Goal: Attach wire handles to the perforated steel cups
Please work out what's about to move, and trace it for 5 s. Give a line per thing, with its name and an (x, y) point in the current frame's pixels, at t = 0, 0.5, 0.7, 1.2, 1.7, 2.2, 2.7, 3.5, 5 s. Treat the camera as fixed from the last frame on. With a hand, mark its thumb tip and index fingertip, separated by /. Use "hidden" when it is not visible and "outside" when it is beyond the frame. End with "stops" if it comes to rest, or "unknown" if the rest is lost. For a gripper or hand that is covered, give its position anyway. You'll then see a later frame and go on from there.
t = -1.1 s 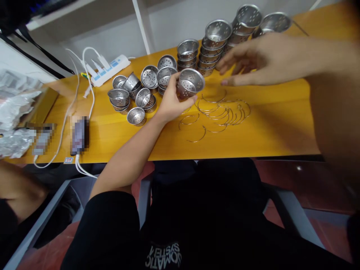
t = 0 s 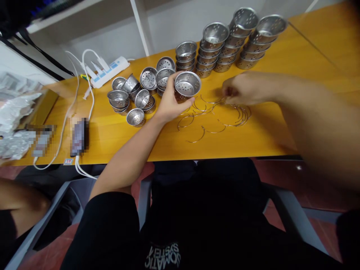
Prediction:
curved wire handle: (218, 103) (216, 82) (216, 83) (216, 83) (215, 82) (215, 77) (215, 75) (207, 84) (195, 85)
left hand: (192, 93)/(184, 68) (196, 97)/(184, 69) (190, 94)/(180, 66) (194, 98)/(184, 71) (190, 95)/(180, 66) (191, 102)/(182, 70) (188, 97)/(175, 64) (196, 99)/(186, 75) (198, 106)/(189, 80)
right hand: (227, 99)/(227, 98) (199, 76)/(210, 70) (198, 75)/(210, 74) (200, 72)/(205, 71) (199, 74)/(207, 72) (201, 73)/(206, 67) (203, 67)/(206, 66) (194, 71)/(195, 65) (185, 87)/(192, 88)

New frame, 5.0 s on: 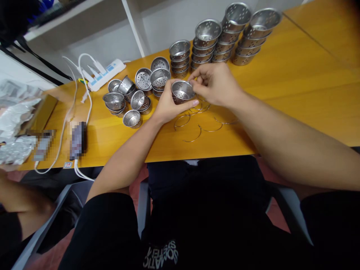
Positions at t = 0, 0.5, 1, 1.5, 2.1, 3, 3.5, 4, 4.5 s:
perforated steel cup: (183, 92) (180, 91) (181, 91) (182, 90) (182, 91) (179, 87) (178, 87) (181, 90) (189, 75)
curved wire handle: (190, 85) (187, 88) (186, 92) (186, 91) (186, 92) (189, 86) (187, 86) hidden hidden
left hand: (194, 106)/(185, 79) (186, 99)/(184, 84) (190, 106)/(184, 82) (191, 104)/(184, 80) (189, 105)/(185, 79) (188, 99)/(179, 74) (187, 99)/(178, 76) (188, 101)/(180, 77) (193, 97)/(185, 83)
right hand: (180, 87)/(187, 87) (186, 89)/(187, 88) (186, 99)/(193, 89) (185, 98)/(193, 88) (187, 98)/(191, 90) (185, 98)/(187, 88) (184, 99)/(185, 91) (186, 106)/(184, 99) (192, 89)/(193, 83)

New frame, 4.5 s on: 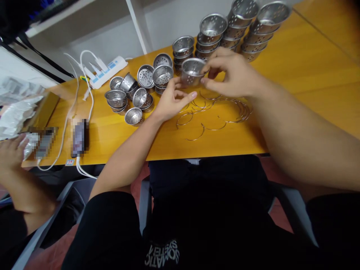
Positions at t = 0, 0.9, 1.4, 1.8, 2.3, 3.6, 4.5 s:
perforated steel cup: (192, 72) (185, 79) stops
perforated steel cup: (183, 45) (183, 45) (178, 48) (177, 47) (173, 28) (187, 90) (186, 84)
curved wire handle: hidden hidden hidden hidden hidden (217, 90) (216, 73)
left hand: (195, 94)/(188, 81) (193, 104)/(194, 101) (193, 104)/(194, 101) (193, 104)/(194, 102) (193, 103)/(193, 98) (200, 101)/(191, 75) (189, 100)/(183, 68)
right hand: (195, 86)/(196, 81) (197, 75)/(190, 61) (180, 61)/(184, 57) (177, 64)/(181, 67) (174, 47)/(171, 50) (220, 91)/(216, 92) (208, 68)/(209, 69)

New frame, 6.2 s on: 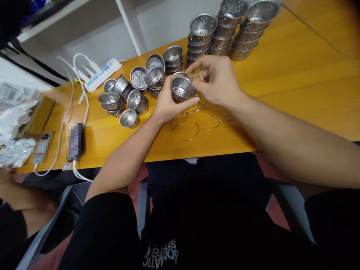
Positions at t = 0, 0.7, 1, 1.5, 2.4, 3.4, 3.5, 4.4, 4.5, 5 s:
perforated steel cup: (183, 89) (181, 87) (180, 87) (179, 87) (178, 86) (176, 76) (173, 76) stops
perforated steel cup: (173, 54) (173, 54) (173, 54) (173, 54) (173, 54) (173, 54) (173, 54) (165, 38) (164, 36) (226, 41)
short stack of steel cups: (174, 67) (174, 67) (174, 67) (174, 67) (174, 67) (174, 67) (174, 67) (166, 56) (165, 54) (210, 64)
curved wire handle: (190, 79) (185, 88) (183, 89) (186, 82) hidden hidden hidden hidden hidden hidden
left hand: (195, 103)/(184, 71) (191, 102)/(183, 72) (190, 102)/(182, 72) (188, 100)/(180, 69) (189, 98)/(178, 69) (194, 108)/(185, 111) (194, 108)/(185, 111) (191, 109)/(185, 111) stops
right hand: (176, 83)/(185, 80) (183, 95)/(193, 87) (181, 98)/(192, 88) (186, 83)/(183, 73) (188, 98)/(184, 93) (181, 83)/(178, 73) (186, 74)/(178, 69) unknown

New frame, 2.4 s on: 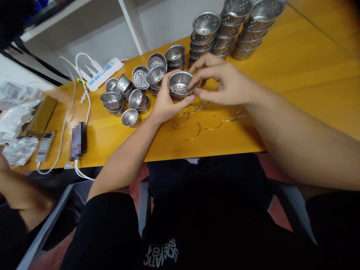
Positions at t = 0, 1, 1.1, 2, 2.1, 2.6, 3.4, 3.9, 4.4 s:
perforated steel cup: (181, 86) (179, 75) stops
perforated steel cup: (175, 53) (175, 53) (175, 53) (167, 37) (166, 36) (228, 40) (254, 46) (256, 45) (187, 80)
short stack of steel cups: (176, 65) (176, 65) (176, 65) (167, 54) (166, 53) (211, 63) (236, 67) (251, 56) (251, 56)
left hand: (191, 98)/(180, 69) (196, 108)/(187, 111) (196, 108)/(186, 110) (193, 109)/(186, 110) (193, 109)/(186, 110) (193, 110)/(187, 111) (191, 108)/(186, 110) (192, 107)/(186, 109) (191, 96)/(186, 71)
right hand: (190, 97)/(186, 92) (183, 82)/(180, 73) (188, 73)/(180, 68) unknown

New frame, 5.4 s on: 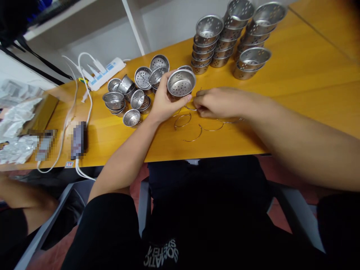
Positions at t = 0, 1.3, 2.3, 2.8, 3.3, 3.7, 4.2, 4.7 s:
perforated steel cup: (181, 84) (185, 87) (185, 89) (187, 89) (186, 89) (186, 87) (187, 88) (194, 56)
curved wire handle: (191, 107) (197, 78) (193, 88) (191, 89) (190, 91) (195, 85) hidden hidden
left hand: (186, 98)/(178, 66) (193, 101)/(183, 71) (193, 100)/(187, 76) (197, 99)/(188, 76) (197, 100)/(188, 76) (193, 101)/(183, 72) (200, 96)/(189, 71) (199, 111)/(195, 105)
right hand: (200, 111)/(199, 112) (186, 86)/(200, 80) (193, 91)/(195, 87) (191, 98)/(199, 88) (188, 99)/(197, 90) (196, 87)/(196, 86) (191, 106)/(188, 97) (191, 72)/(195, 68)

